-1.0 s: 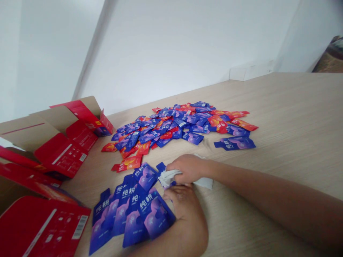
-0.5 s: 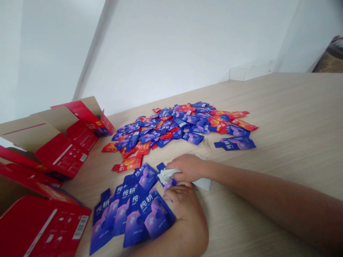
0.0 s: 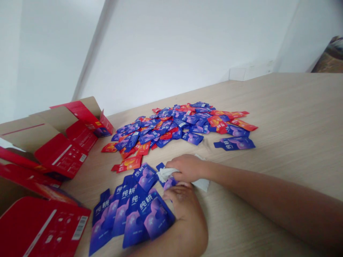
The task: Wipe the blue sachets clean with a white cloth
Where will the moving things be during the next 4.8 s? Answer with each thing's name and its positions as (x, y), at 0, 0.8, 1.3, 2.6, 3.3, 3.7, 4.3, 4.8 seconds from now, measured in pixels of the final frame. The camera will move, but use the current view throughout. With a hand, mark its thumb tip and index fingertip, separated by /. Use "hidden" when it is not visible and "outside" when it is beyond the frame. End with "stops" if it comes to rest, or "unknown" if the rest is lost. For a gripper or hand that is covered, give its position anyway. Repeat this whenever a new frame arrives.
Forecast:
left hand: (192, 188)/(184, 180) (183, 193)/(178, 186) (180, 193)/(177, 188) (183, 193)/(178, 185) (180, 193)/(175, 186) stops

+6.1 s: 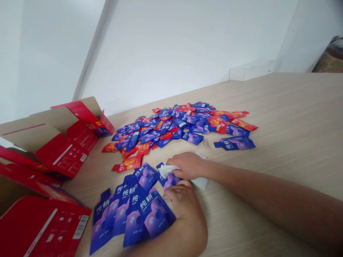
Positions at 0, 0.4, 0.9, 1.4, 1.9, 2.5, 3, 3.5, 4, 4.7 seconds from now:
right hand: (175, 173)/(169, 168) (175, 174)/(169, 169) (176, 175)/(169, 170) (176, 176)/(169, 171) (176, 176)/(170, 171) (175, 174)/(170, 170) (177, 177)/(172, 175) stops

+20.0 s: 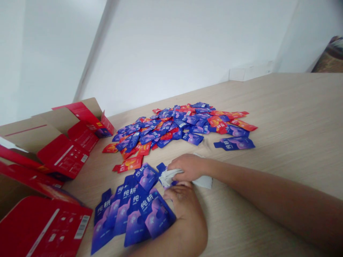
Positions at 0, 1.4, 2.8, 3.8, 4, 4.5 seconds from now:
right hand: (175, 180)/(172, 176) (175, 180)/(174, 177) (173, 176)/(169, 169) (173, 177)/(171, 171) (175, 179)/(173, 175) (173, 174)/(170, 168)

